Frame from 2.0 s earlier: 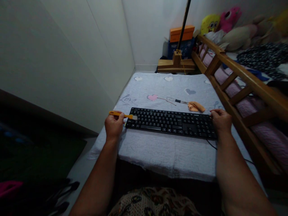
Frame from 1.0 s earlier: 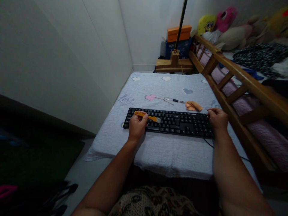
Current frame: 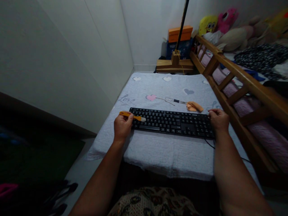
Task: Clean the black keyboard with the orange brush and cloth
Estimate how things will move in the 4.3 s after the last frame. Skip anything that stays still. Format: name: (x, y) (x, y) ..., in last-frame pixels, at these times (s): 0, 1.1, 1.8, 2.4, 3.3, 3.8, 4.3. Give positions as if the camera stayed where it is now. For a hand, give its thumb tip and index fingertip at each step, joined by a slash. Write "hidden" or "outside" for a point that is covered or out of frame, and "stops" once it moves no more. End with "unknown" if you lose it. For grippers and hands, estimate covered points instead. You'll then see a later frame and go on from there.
orange cleaning brush: (133, 116) (123, 116) (125, 116) (155, 117) (123, 116) (113, 114) (139, 117)
left hand: (133, 114)/(131, 115) (123, 114)/(121, 115) (125, 114)/(124, 115) (155, 115)/(155, 116) (122, 114)/(122, 115) (114, 112)/(113, 114) (140, 115)/(139, 115)

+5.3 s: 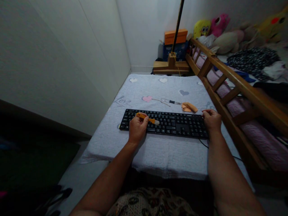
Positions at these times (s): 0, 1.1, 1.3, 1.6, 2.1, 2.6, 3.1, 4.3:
orange cleaning brush: (148, 119) (111, 117) (109, 115) (118, 115) (116, 113) (144, 114) (124, 114) (135, 114)
left hand: (148, 116)/(147, 117) (111, 115)/(110, 116) (111, 113)/(110, 115) (118, 113)/(117, 114) (116, 111)/(114, 112) (144, 113)/(143, 113) (123, 113)/(122, 114) (135, 112)/(134, 113)

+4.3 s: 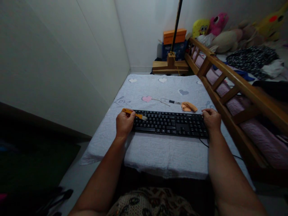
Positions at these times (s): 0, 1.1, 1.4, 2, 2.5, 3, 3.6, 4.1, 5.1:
orange cleaning brush: (135, 114) (111, 113) (113, 114) (142, 111) (137, 111) (146, 111) (124, 111) (136, 110) (112, 108)
left hand: (134, 112)/(134, 113) (111, 112)/(110, 113) (113, 113)/(112, 114) (142, 109)/(142, 110) (136, 109)/(136, 110) (145, 109)/(145, 110) (124, 109)/(123, 110) (136, 108)/(135, 109) (113, 107)/(112, 108)

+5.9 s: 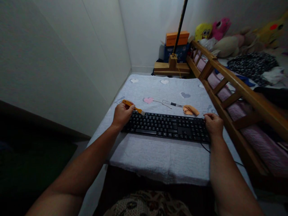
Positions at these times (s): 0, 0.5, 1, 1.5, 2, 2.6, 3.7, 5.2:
orange cleaning brush: (134, 107) (130, 105) (115, 104) (129, 106) (118, 104) (131, 108) (133, 109) (130, 108)
left hand: (134, 105)/(133, 105) (130, 104)/(130, 104) (115, 103)/(115, 101) (129, 104)/(127, 105) (118, 103)/(117, 102) (130, 106)/(129, 107) (133, 106)/(132, 107) (130, 106)/(129, 106)

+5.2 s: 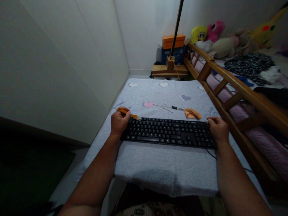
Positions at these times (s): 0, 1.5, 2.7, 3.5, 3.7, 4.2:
orange cleaning brush: (130, 114) (126, 114) (132, 116) (115, 116) (116, 113) (127, 117)
left hand: (130, 112)/(129, 112) (126, 112)/(124, 112) (132, 114)/(130, 115) (114, 114)/(114, 112) (116, 112)/(114, 111) (127, 114)/(126, 114)

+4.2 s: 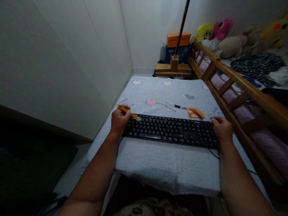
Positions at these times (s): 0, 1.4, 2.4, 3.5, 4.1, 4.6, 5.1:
orange cleaning brush: (130, 113) (151, 115) (127, 112) (137, 117) (118, 117) (121, 115) (132, 118)
left hand: (130, 111)/(129, 110) (152, 114)/(150, 115) (127, 111)/(127, 110) (138, 115)/(135, 116) (118, 116)/(118, 113) (121, 113)/(119, 113) (133, 116)/(130, 117)

